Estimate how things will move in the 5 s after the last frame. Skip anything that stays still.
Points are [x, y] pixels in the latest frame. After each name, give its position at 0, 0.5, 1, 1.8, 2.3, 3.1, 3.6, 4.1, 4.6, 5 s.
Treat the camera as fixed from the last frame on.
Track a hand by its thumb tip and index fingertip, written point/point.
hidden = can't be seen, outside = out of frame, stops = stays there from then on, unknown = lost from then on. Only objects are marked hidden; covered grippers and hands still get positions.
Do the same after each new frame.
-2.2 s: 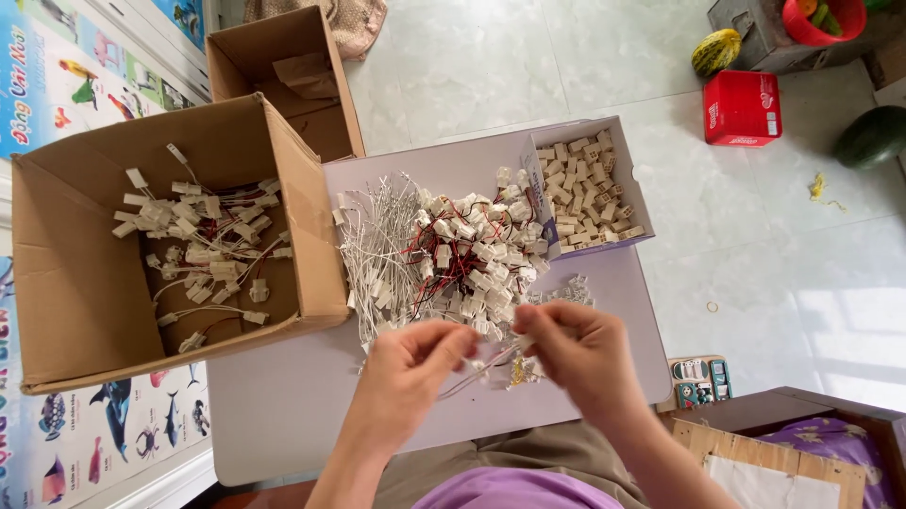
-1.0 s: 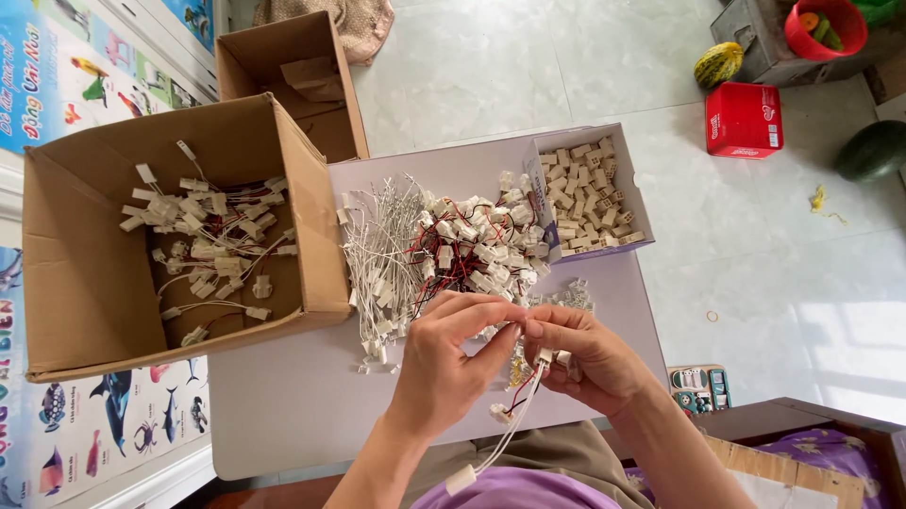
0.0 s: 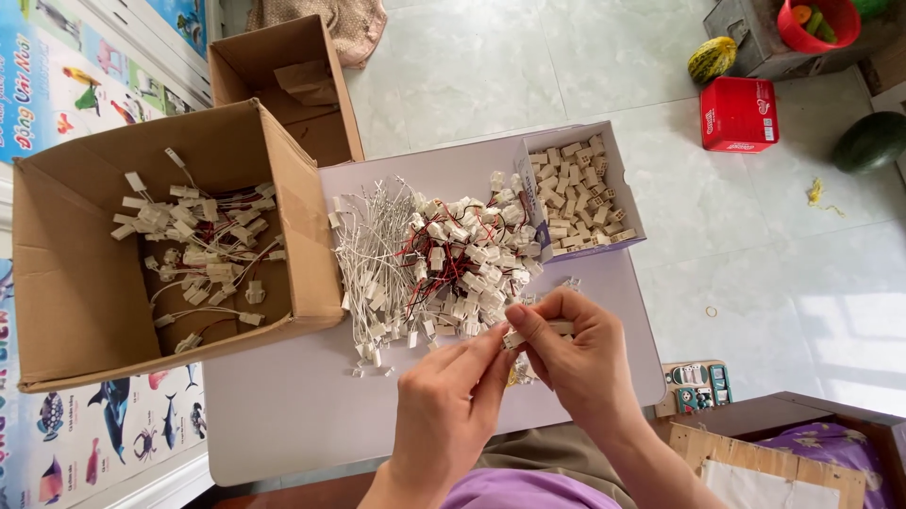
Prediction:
wire harness with white and red-black leads: [512, 341] [211, 229] hidden hidden hidden hidden hidden hidden hidden hidden
red-black wire with white plug: hidden hidden [525, 303] [523, 293] [491, 317] [468, 380] [471, 414] [454, 414] [471, 413] [464, 442]
left hand: [505, 355]/[503, 327] [248, 236]/[217, 204] [491, 290]/[474, 294] [445, 285]/[442, 275] [489, 323]/[490, 327] [482, 324]/[496, 326] [502, 349]/[513, 367] [476, 351]/[485, 368] [491, 356]/[499, 374] [492, 370]/[494, 387]
right hand: [516, 311]/[526, 333] [575, 271]/[553, 301] [536, 304]/[525, 319] [538, 309]/[507, 312] [489, 355]/[508, 343] [525, 317]/[509, 320] [519, 326]/[519, 341] [542, 332]/[501, 305] [520, 346]/[482, 331] [532, 326]/[506, 315]

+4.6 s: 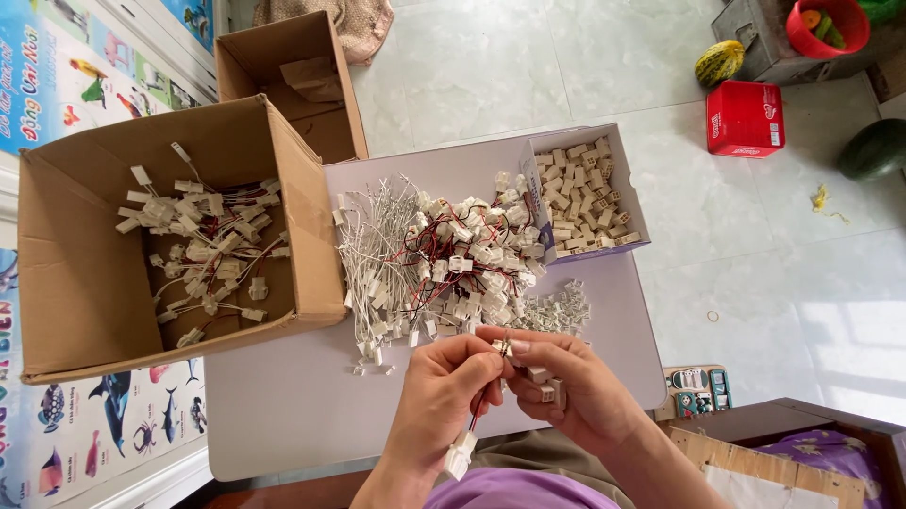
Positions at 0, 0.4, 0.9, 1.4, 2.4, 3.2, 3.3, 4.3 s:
red-black wire with white plug: [474, 414] [467, 443] [468, 446] [465, 427] [510, 344] [495, 395] [506, 400] [514, 355]
beige connector housing: [518, 348] [519, 343] [519, 342] [503, 354] [546, 332] [522, 359] [528, 356] [516, 337]
left hand: [494, 356]/[502, 375] [495, 371]/[497, 388] [502, 378]/[496, 393] [495, 364]/[494, 382] [495, 336]/[510, 344] [494, 336]/[505, 322] [493, 330]/[487, 314] [509, 348]/[502, 326]
right hand: [523, 347]/[485, 331] [536, 327]/[509, 315] [534, 329]/[506, 321] [515, 343]/[492, 332] [555, 317]/[536, 314] [513, 333]/[499, 349] [516, 328]/[499, 337] [527, 309]/[530, 322]

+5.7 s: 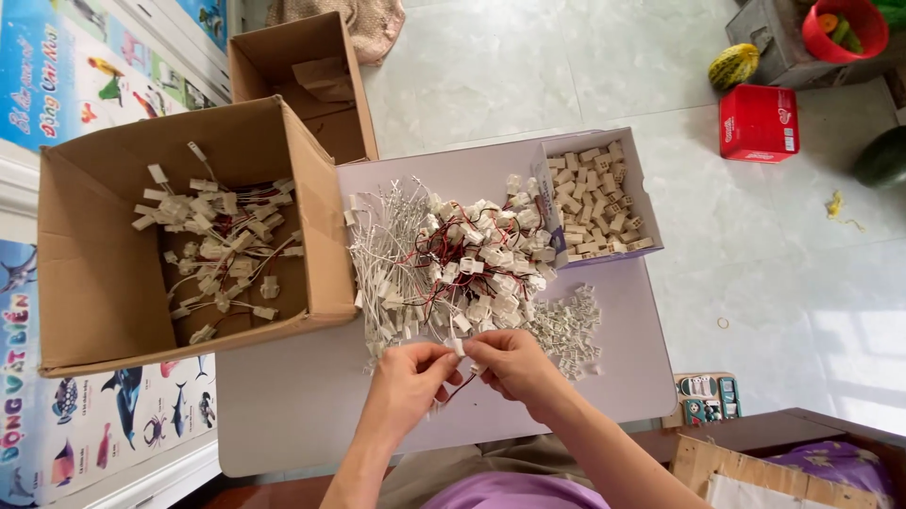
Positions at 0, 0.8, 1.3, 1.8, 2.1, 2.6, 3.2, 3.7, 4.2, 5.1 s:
red-black wire with white plug: [460, 387] [459, 384] [496, 400] [468, 406] [478, 451] [491, 332] [489, 334] [498, 344] [493, 348] [559, 366]
white wire pair with white plug: [453, 328] [456, 322] [474, 319] [476, 327] [461, 342] [501, 339] [504, 352] [510, 358] [505, 361] [544, 385]
beige connector housing: [480, 369] [487, 366] [492, 376] [497, 388] [500, 427] [516, 331] [533, 334] [528, 338] [508, 352] [594, 343]
left hand: [454, 358]/[460, 362] [460, 333]/[464, 341] [445, 313]/[467, 317] [473, 326]/[484, 327] [453, 285]/[458, 286] [500, 341]/[503, 355] [498, 360]/[487, 372] [501, 371]/[491, 385] [497, 362]/[491, 374] [510, 354]/[516, 340]
right hand: [464, 345]/[457, 354] [474, 344]/[466, 359] [506, 347]/[498, 369] [478, 350]/[472, 375] [468, 399]/[465, 418] [527, 306]/[512, 310] [535, 306]/[525, 312] [542, 305]/[532, 322] [514, 324]/[501, 337] [590, 307]/[587, 341]

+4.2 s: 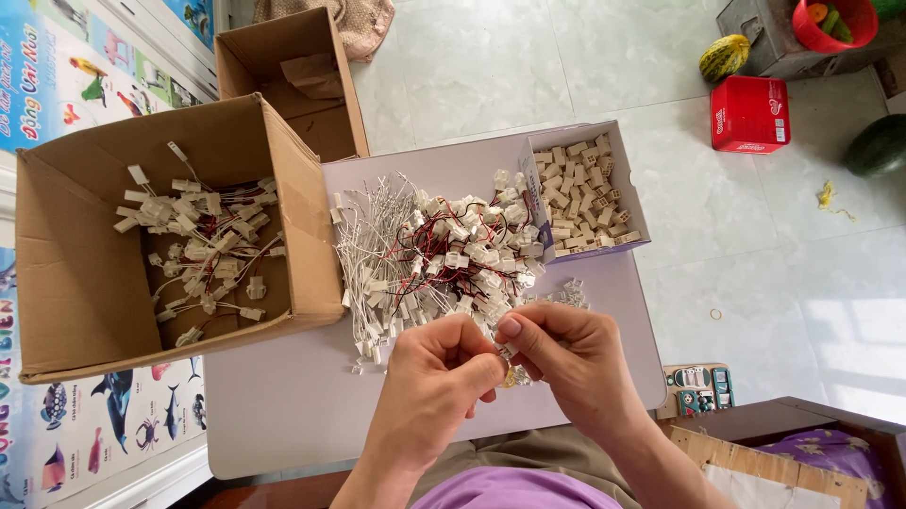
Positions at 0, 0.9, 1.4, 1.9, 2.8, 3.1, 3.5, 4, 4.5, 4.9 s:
red-black wire with white plug: [493, 345] [560, 363] [555, 356] [528, 358] [525, 348] [511, 345] hidden hidden hidden hidden
white wire pair with white plug: [505, 358] [545, 382] [536, 369] [519, 368] hidden hidden hidden hidden hidden hidden
red-black wire with white plug: hidden hidden hidden hidden hidden hidden hidden [493, 295] [465, 343] [481, 402]
beige connector housing: [508, 349] [594, 340] [583, 340] [544, 347] [536, 328] hidden hidden hidden hidden hidden
left hand: [497, 359]/[491, 371] [511, 351]/[516, 337] [499, 348]/[502, 344] [521, 316]/[521, 315] [530, 340]/[530, 314] [502, 347]/[504, 331] [386, 265]/[384, 259] [490, 302]/[478, 302] [464, 307]/[476, 310] [506, 341]/[520, 353]
right hand: [514, 321]/[501, 334] [591, 303]/[587, 338] [576, 308]/[571, 338] [534, 321]/[518, 331] [550, 308]/[552, 315] [529, 313]/[529, 329] [531, 294]/[525, 303] [508, 299]/[493, 317] [479, 371]/[473, 369] [530, 319]/[515, 322]

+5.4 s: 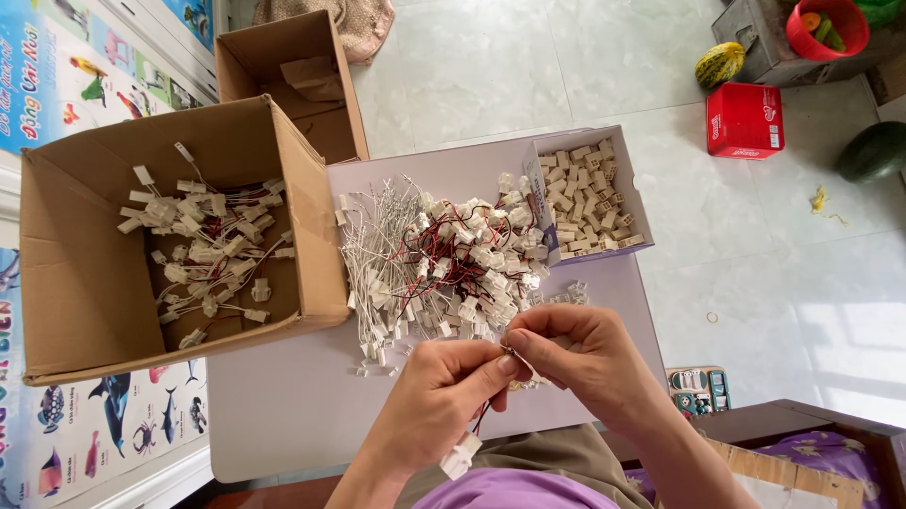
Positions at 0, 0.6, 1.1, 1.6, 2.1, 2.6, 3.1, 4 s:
red-black wire with white plug: [480, 416] [465, 410] [459, 424] [447, 432] [443, 436] [436, 420] [487, 363] [557, 366]
beige connector housing: hidden [527, 339] [510, 353] [514, 351] [528, 370] [512, 362] [503, 355] [584, 345]
beige connector housing: hidden [543, 362] [547, 337] [555, 339] [562, 342] [562, 345] [552, 348] [620, 337]
left hand: [513, 361]/[529, 378] [491, 364]/[504, 378] [494, 377]/[504, 394] [494, 391]/[497, 409] [502, 399]/[500, 420] [495, 376]/[500, 396] [491, 361]/[483, 375] [514, 353]/[511, 344]
right hand: [517, 337]/[508, 344] [541, 331]/[512, 314] [527, 340]/[511, 332] [536, 348]/[510, 340] [537, 350]/[528, 367] [523, 350]/[506, 365] [515, 346]/[496, 353] [588, 326]/[576, 344]

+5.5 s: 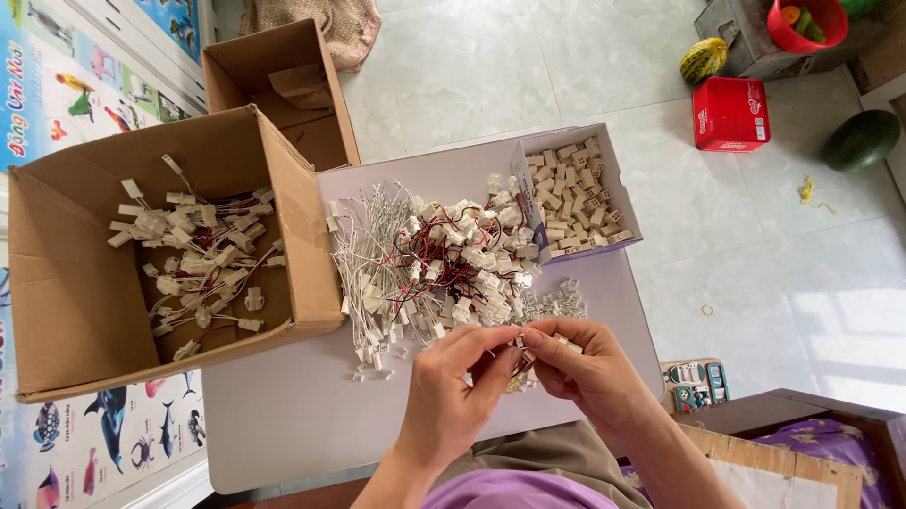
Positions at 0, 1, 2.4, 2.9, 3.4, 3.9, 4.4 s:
red-black wire with white plug: [521, 370] [517, 359] [459, 420] [491, 428] [502, 435] [487, 448] [484, 451]
white wire pair with white plug: hidden hidden [450, 358] [452, 354] [465, 337] [475, 317] [491, 377]
beige connector housing: [525, 348] [519, 340] [473, 404] [493, 408] [517, 412] stops
beige connector housing: [568, 345] [573, 335] hidden [511, 383] [533, 375] [525, 378] hidden
left hand: [514, 353]/[514, 334] [515, 357]/[515, 333] [454, 391]/[452, 378] [423, 350]/[422, 342] [468, 374]/[491, 359] [477, 348]/[481, 347] [484, 351]/[496, 351]
right hand: [535, 335]/[520, 341] [541, 326]/[543, 334] [461, 373]/[452, 391] [476, 400]/[473, 401] [493, 399]/[483, 397] [491, 384]/[480, 400] [499, 385]/[490, 405]

